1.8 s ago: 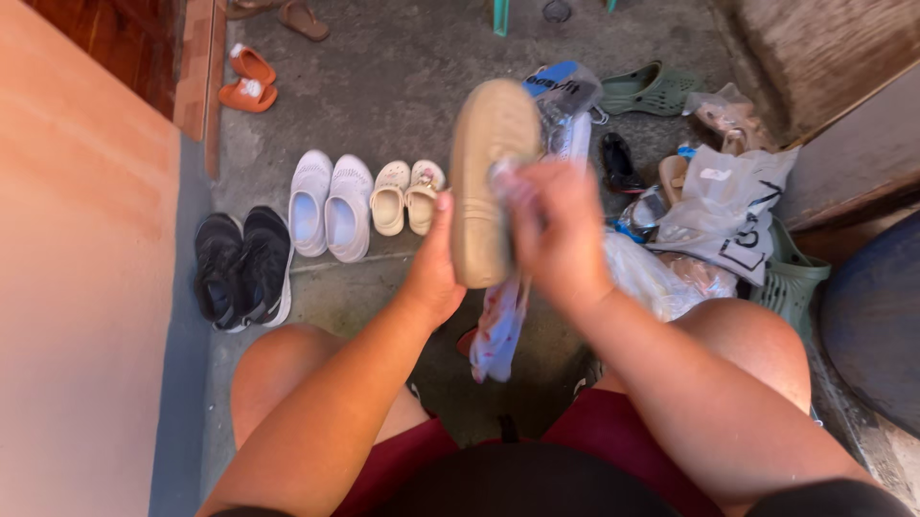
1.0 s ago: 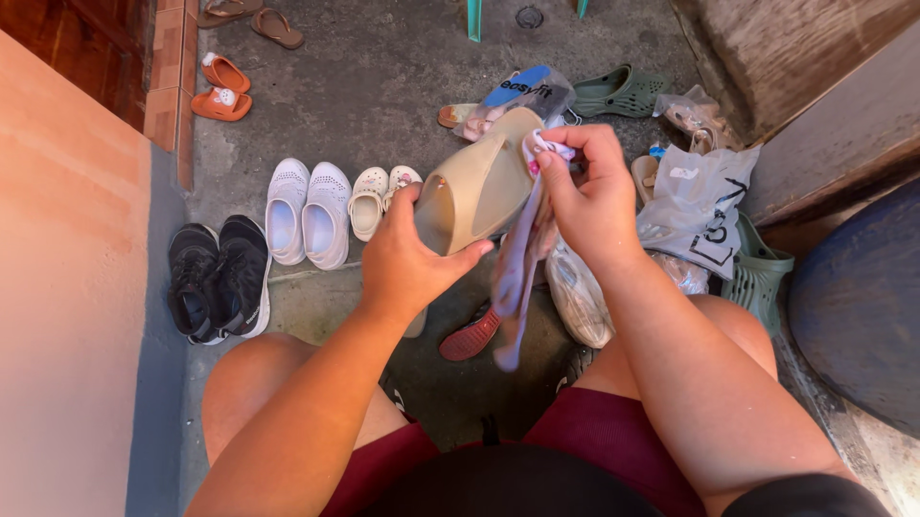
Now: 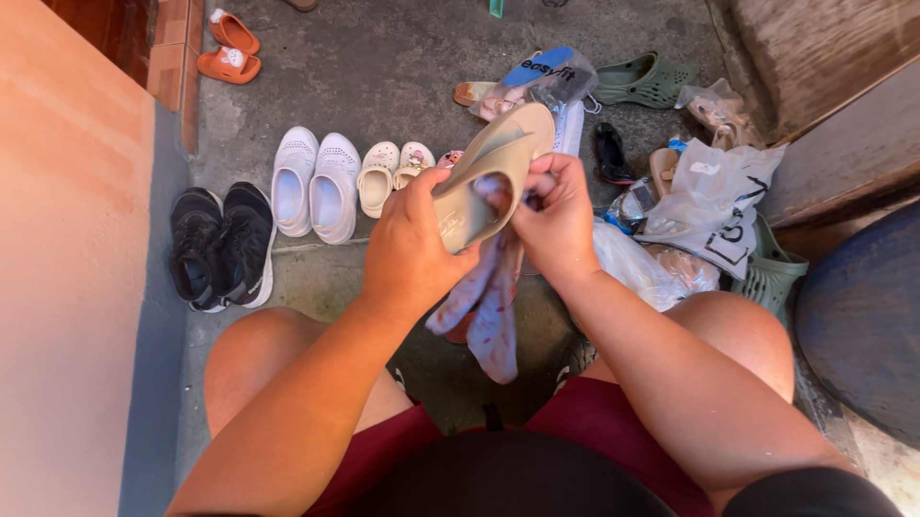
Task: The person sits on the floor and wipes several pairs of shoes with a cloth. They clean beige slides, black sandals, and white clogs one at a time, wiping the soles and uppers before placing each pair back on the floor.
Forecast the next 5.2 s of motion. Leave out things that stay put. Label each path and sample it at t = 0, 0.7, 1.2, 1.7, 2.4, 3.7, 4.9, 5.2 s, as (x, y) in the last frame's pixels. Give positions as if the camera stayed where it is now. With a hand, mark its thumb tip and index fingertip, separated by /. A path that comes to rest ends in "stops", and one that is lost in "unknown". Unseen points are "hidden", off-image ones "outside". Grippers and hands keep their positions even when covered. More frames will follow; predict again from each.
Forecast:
beige thong sandal: (492, 175) (493, 183) (442, 163) (459, 157) (445, 153) (466, 144) (461, 141) (440, 149)
pink floral cloth: (489, 287) (524, 250) (499, 254) (489, 285) (462, 272) (482, 306) (488, 187) (513, 214)
left hand: (477, 242)/(444, 169) (491, 245)/(436, 165) (413, 175)/(449, 172) (451, 195)/(445, 166) (426, 187)/(441, 171) (445, 179)/(457, 163) (452, 189)/(424, 153) (419, 184)/(430, 155)
right hand: (493, 195)/(531, 168) (530, 166)/(532, 163) (536, 174)/(549, 162) (491, 201)/(508, 198) (482, 230)/(459, 182) (481, 219)/(471, 175) (496, 200)/(489, 172) (523, 189)/(523, 177)

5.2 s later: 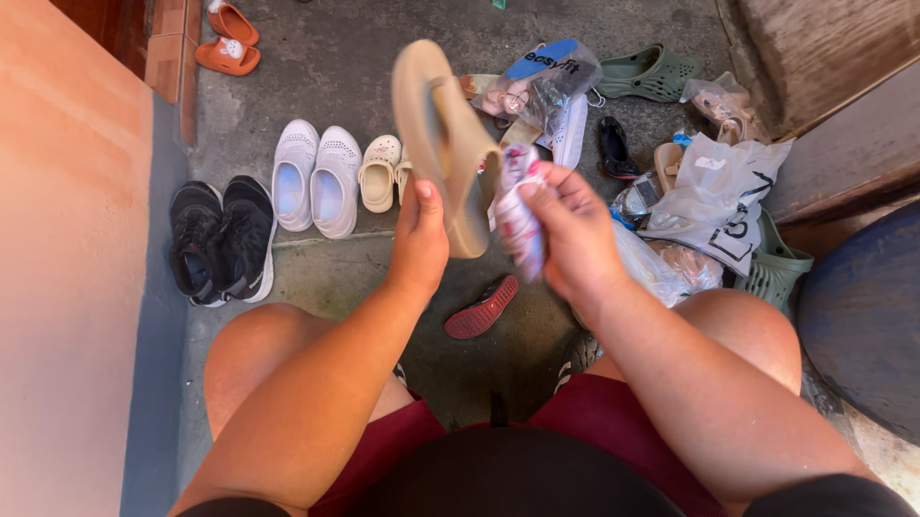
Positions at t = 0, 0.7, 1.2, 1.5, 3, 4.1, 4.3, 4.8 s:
beige thong sandal: (446, 146) (426, 141) (483, 174) (474, 173) (451, 261) (320, 276) (328, 272) (322, 265)
beige thong sandal: (421, 303) (421, 303) (421, 303) (421, 303) (420, 258) (284, 281) (296, 268) (286, 272)
pink floral cloth: (519, 213) (479, 264) (521, 170) (532, 270) (489, 283) (411, 313) (428, 318) (417, 309)
left hand: (424, 181)/(435, 152) (386, 163)/(447, 155) (429, 182)/(469, 181) (409, 184)/(476, 185) (442, 280)/(428, 268) (326, 291)/(311, 290) (321, 287)/(308, 286) (320, 287)/(303, 287)
right hand: (529, 187)/(529, 175) (494, 239)/(483, 230) (516, 198)/(508, 175) (574, 181)/(552, 179) (492, 302)/(492, 296) (415, 295)/(408, 305) (420, 294)/(415, 305) (421, 292)/(415, 301)

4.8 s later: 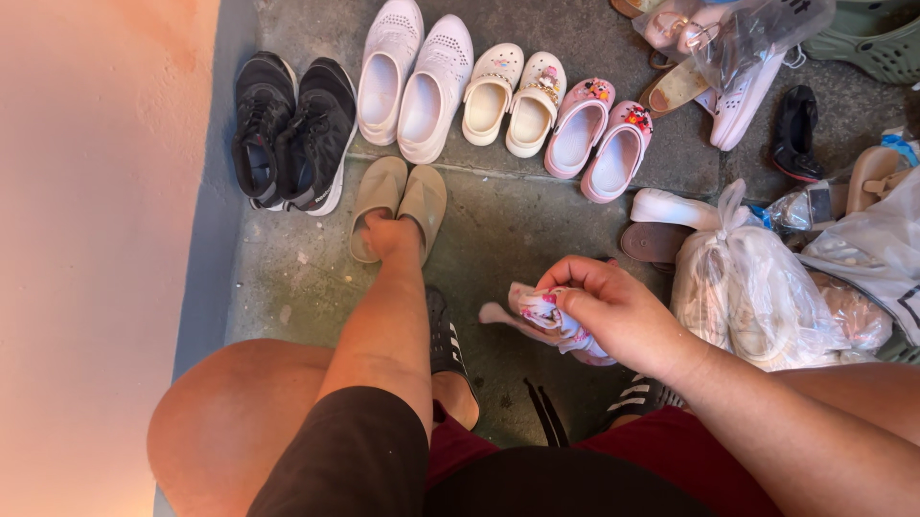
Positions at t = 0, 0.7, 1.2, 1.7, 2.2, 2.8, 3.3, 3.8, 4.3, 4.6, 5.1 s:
beige thong sandal: (423, 208) (452, 234) stops
beige thong sandal: (377, 201) (393, 221) stops
pink floral cloth: (546, 316) (775, 291) (870, 293) (758, 375) (723, 380) (677, 387) (730, 170) (697, 204) (659, 326) (652, 332) (654, 279)
black flat shoe with red sole: hidden (576, 299) (594, 305) (627, 281) (673, 290) (656, 208) (638, 289) (637, 287) (640, 245) (644, 230) (651, 200)
left hand: (401, 219)/(383, 213) (549, 305)/(544, 278) (548, 310)/(551, 296) (570, 259)/(590, 264) (619, 236)/(669, 189) (615, 151)/(622, 95) (616, 150)/(658, 170) (622, 176)/(647, 174) (605, 154)/(631, 147) (616, 153)/(628, 130) (638, 161)/(614, 106)
right hand: (558, 298)/(544, 304) outside/(832, 230) outside (675, 310)/(692, 253) (651, 335)/(659, 289) (601, 304)/(635, 267) (682, 235)/(721, 170) (684, 212)/(738, 161) (635, 314)/(610, 292) (650, 274)/(646, 225) (638, 308)/(641, 250)

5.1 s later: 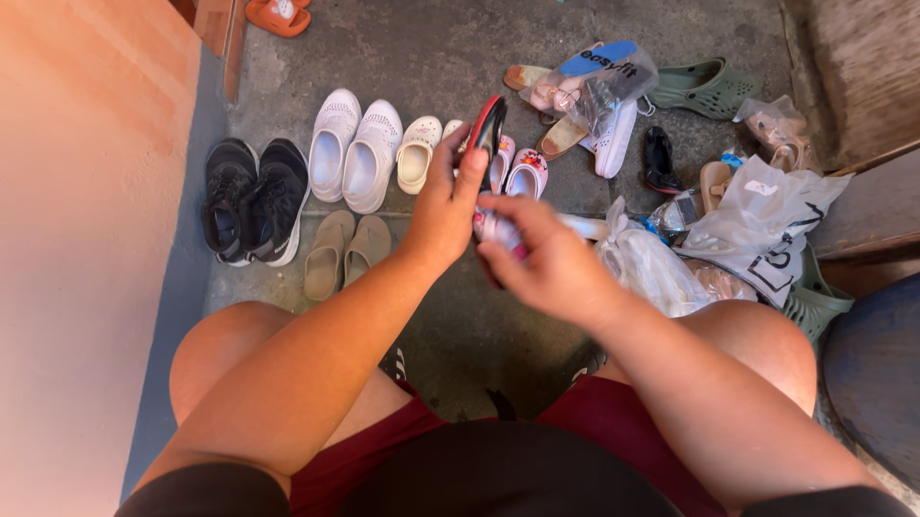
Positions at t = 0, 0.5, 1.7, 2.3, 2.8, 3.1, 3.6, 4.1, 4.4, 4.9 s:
pink floral cloth: (497, 233) (485, 311) (488, 268) (511, 268) (521, 252) (511, 270) (506, 280) (518, 266) (561, 218) (560, 251)
black flat shoe with red sole: (484, 180) (471, 172) (464, 131) (447, 131) (486, 156) (475, 165) (463, 158) (487, 180) (510, 194) (501, 204)
left hand: (473, 157)/(465, 129) (453, 134)/(455, 113) (457, 150)/(436, 118) (413, 127)/(472, 129) (441, 146)/(509, 156) (435, 149)/(505, 155) (426, 148)/(500, 152) (447, 166)/(513, 179) (475, 179)/(526, 191) (472, 177)/(525, 210)
right hand: (490, 255)/(485, 214) (494, 267)/(487, 233) (484, 255)/(476, 234) (516, 223)/(515, 203) (526, 222)/(505, 207) (510, 246)/(496, 228) (501, 271)/(487, 250) (511, 253)/(504, 236) (558, 180)/(559, 160) (575, 178)/(563, 159)

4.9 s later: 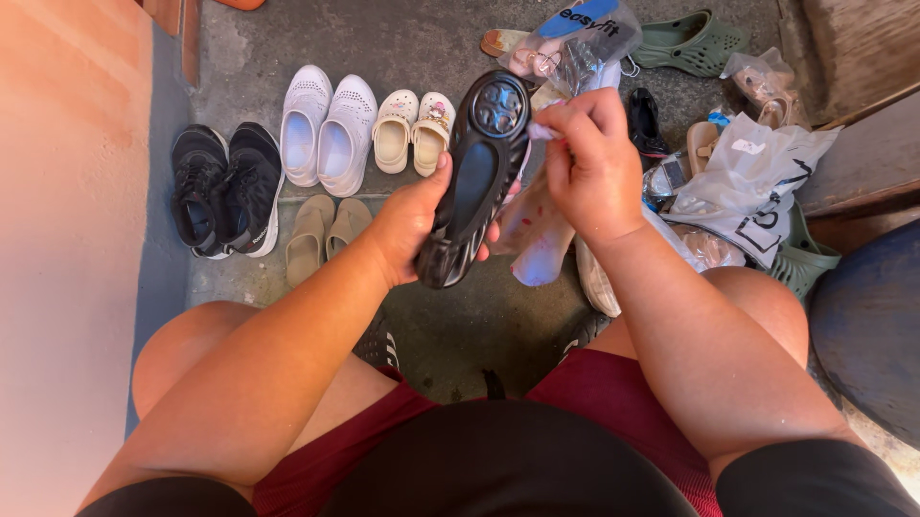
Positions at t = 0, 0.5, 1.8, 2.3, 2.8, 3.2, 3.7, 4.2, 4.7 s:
pink floral cloth: (538, 223) (495, 225) (520, 239) (522, 209) (532, 187) (491, 162) (513, 220) (502, 175) (487, 248)
black flat shoe with red sole: (474, 178) (470, 178) (479, 152) (465, 157) (469, 205) (464, 213) (456, 201) (455, 205) (462, 215)
left hand: (442, 151)/(500, 183) (439, 153)/(495, 194) (482, 186)/(478, 132) (475, 200)/(449, 109) (450, 171)/(483, 176) (432, 141)/(489, 186) (418, 128)/(487, 176) (421, 135)/(489, 179) (435, 139)/(482, 164)
right hand: (549, 145)/(535, 125) (510, 207)/(495, 186) (512, 142)/(508, 119) (537, 124)/(534, 110) (548, 126)/(543, 108) (495, 165)/(484, 148) (512, 158)/(503, 138) (508, 176)/(488, 156) (462, 207)/(456, 182)

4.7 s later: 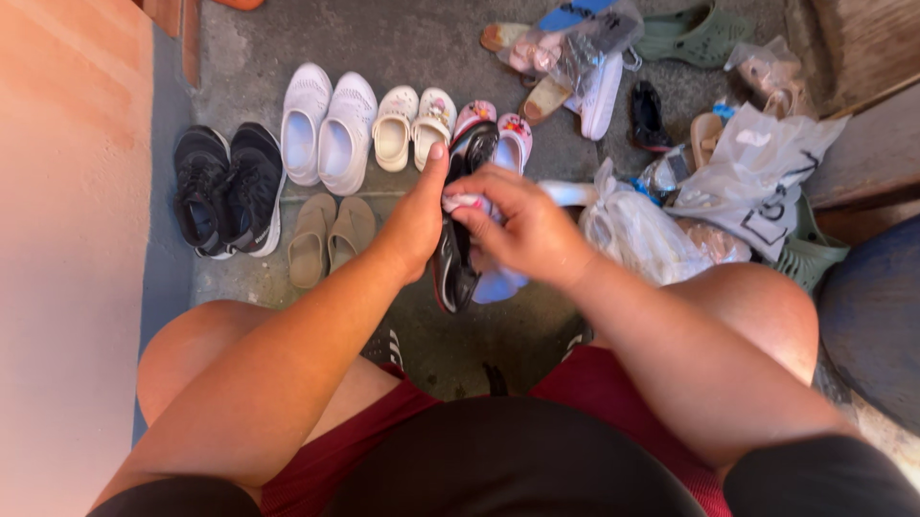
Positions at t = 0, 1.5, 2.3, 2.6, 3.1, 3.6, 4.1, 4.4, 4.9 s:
pink floral cloth: (486, 251) (490, 269) (484, 206) (489, 196) (478, 224) (474, 244) (522, 180) (525, 159) (516, 218)
black flat shoe with red sole: (461, 218) (425, 154) (429, 153) (450, 162) (430, 164) (396, 150) (460, 187) (464, 174) (432, 156)
left hand: (433, 144)/(481, 167) (407, 117)/(429, 123) (383, 101)/(447, 128) (413, 116)/(471, 131) (388, 112)/(460, 126) (348, 106)/(419, 111) (434, 130)/(443, 139) (452, 144)/(489, 168) (385, 117)/(451, 126)
right hand: (460, 210)/(454, 186) (472, 225)/(466, 217) (474, 226)/(460, 218) (455, 243)/(443, 201) (465, 260)/(450, 218) (455, 297)/(437, 260) (510, 210)/(489, 197) (507, 199)/(492, 183) (525, 219)/(512, 228)

